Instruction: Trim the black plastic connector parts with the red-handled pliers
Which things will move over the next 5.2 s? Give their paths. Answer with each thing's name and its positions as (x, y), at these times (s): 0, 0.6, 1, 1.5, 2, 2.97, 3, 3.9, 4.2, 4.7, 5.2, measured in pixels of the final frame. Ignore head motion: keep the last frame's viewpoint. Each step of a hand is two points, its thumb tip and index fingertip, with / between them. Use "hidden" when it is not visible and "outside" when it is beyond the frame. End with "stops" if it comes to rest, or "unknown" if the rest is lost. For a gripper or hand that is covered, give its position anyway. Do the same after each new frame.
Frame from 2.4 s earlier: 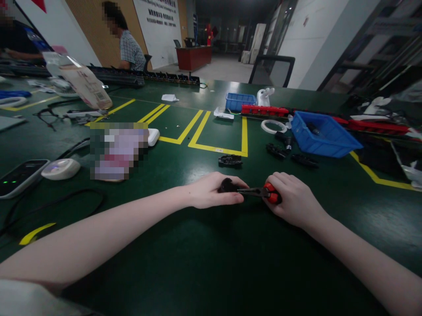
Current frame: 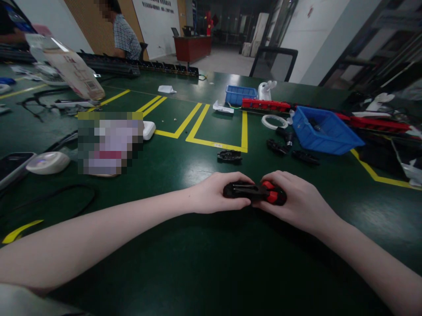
left hand: (249, 205)/(258, 188) (253, 207)/(257, 190) (256, 213)/(251, 201) (254, 210)/(253, 197) (253, 211)/(254, 194) (253, 214)/(253, 197) (253, 214)/(253, 198) (255, 215)/(248, 203) (256, 215)/(252, 200) (255, 216)/(249, 202) (253, 214)/(253, 198)
right hand: (258, 201)/(264, 189) (259, 196)/(270, 193) (259, 197)/(272, 193) (258, 194)/(268, 196) (258, 195)/(268, 197) (261, 194)/(273, 195) (261, 194)/(273, 195) (260, 196)/(272, 196) (260, 196)/(271, 197) stops

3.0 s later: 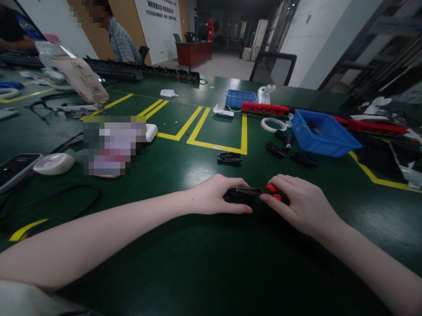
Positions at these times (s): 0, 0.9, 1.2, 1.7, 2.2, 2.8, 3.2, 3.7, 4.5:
red-handled pliers: (268, 191) (267, 193) (267, 193) (266, 195) (264, 194) (266, 195) (265, 195) (264, 196) (261, 198)
left hand: (252, 215)/(252, 199) (254, 215)/(247, 204) (254, 215)/(251, 201) (254, 216)/(249, 203) (252, 214)/(252, 199) (254, 214)/(249, 202) (252, 214)/(251, 198) (252, 215)/(248, 198) (254, 218)/(235, 205)
right hand: (260, 195)/(271, 196) (259, 197)/(271, 197) (258, 197)/(270, 198) (257, 198)/(269, 198) (257, 197)/(267, 198) (257, 198)/(267, 195) (258, 199)/(266, 195) (258, 200)/(265, 196) (253, 202)/(254, 191)

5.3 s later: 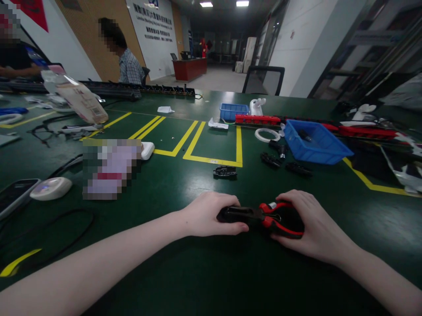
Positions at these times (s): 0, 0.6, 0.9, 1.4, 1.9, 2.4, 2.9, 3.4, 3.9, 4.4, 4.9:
black plastic connector part: (231, 215) (230, 216) (230, 216) (229, 217) (229, 216) (230, 215) (229, 216) (230, 213) (232, 206) (231, 210) (230, 211)
left hand: (249, 232)/(238, 221) (246, 236)/(241, 223) (244, 238)/(242, 221) (245, 240)/(242, 224) (244, 239)/(242, 223) (246, 237)/(240, 224) (245, 240)/(243, 221) (244, 234)/(244, 214) (248, 229)/(243, 191) (249, 231)/(245, 201) (250, 235)/(244, 208)
right hand: (275, 232)/(274, 200) (279, 236)/(275, 207) (275, 240)/(272, 211) (274, 241)/(270, 212) (274, 241)/(270, 213) (276, 235)/(275, 210) (275, 238)/(271, 211) (274, 241)/(269, 217) (276, 239)/(273, 216) (274, 244)/(272, 220) (275, 242)/(274, 217)

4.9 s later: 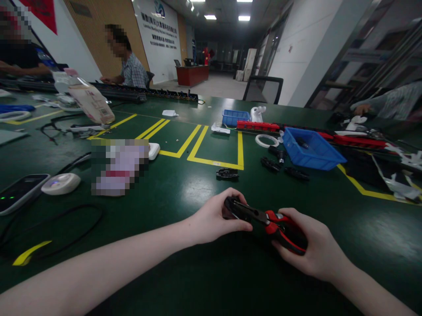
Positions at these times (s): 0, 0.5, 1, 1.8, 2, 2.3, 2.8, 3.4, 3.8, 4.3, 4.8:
black plastic connector part: (234, 209) (235, 208) (234, 213) (235, 222) (235, 219) (236, 217) (236, 212) (234, 217) stops
left hand: (253, 230)/(247, 207) (252, 230)/(247, 207) (251, 240)/(255, 208) (254, 249)/(251, 225) (253, 242)/(248, 215) (254, 237)/(241, 218) (249, 229)/(236, 216) (254, 236)/(233, 225) (254, 238)/(232, 227) (251, 234)/(233, 221) (253, 235)/(231, 225)
right hand: (275, 241)/(274, 217) (275, 237)/(275, 213) (275, 241)/(273, 217) (279, 243)/(278, 217) (278, 242)/(277, 217) (277, 242)/(276, 217) (275, 247)/(271, 223) (276, 245)/(270, 219) (276, 246)/(272, 220) stops

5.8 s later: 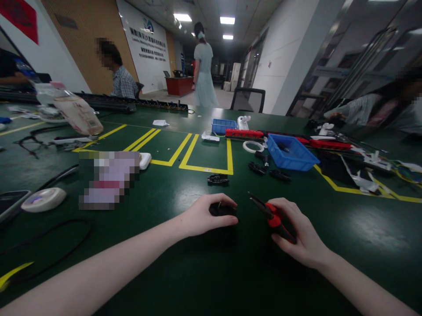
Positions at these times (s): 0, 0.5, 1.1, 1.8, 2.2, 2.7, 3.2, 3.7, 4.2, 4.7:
red-handled pliers: (272, 216) (276, 218) (274, 217) (267, 209) (249, 193) (243, 190) (239, 192) (239, 193) (237, 195) (237, 196)
black plastic connector part: (223, 209) (221, 205) (220, 207) (211, 205) (210, 211) (211, 209) (212, 207) stops
left hand: (237, 221)/(238, 207) (232, 216)/(227, 202) (231, 210)/(229, 207) (220, 208)/(219, 190) (220, 207)/(224, 200) (217, 206)/(223, 196) (224, 219)/(223, 196) (222, 211)/(219, 198) (225, 212)/(220, 200) (225, 213)/(215, 209)
right hand: (272, 231)/(266, 207) (274, 226)/(267, 206) (270, 224)/(267, 205) (263, 216)/(258, 200) (245, 195)/(245, 189) (234, 195)/(240, 187) (242, 186)/(239, 189) (243, 185)/(239, 190) (240, 186)/(239, 193) (240, 187)/(239, 193)

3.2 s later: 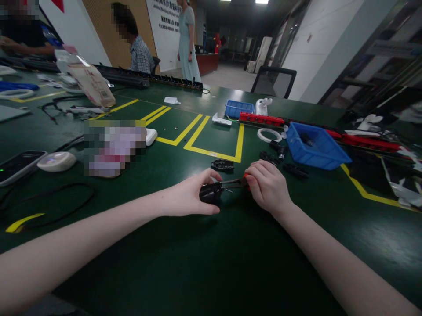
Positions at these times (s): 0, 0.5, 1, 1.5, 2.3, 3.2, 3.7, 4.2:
left hand: (221, 207)/(224, 183) (221, 198)/(220, 185) (224, 200)/(221, 187) (224, 200)/(215, 195) (223, 200)/(217, 190) (225, 196)/(225, 181) (229, 205)/(218, 189) (227, 201)/(219, 190)
right hand: (247, 176)/(244, 178) (249, 174)/(244, 180) (245, 176)/(244, 183) (245, 176)/(243, 183) (244, 176)/(244, 185) (232, 186)/(245, 186) (240, 189)/(243, 186) (240, 190)/(244, 187)

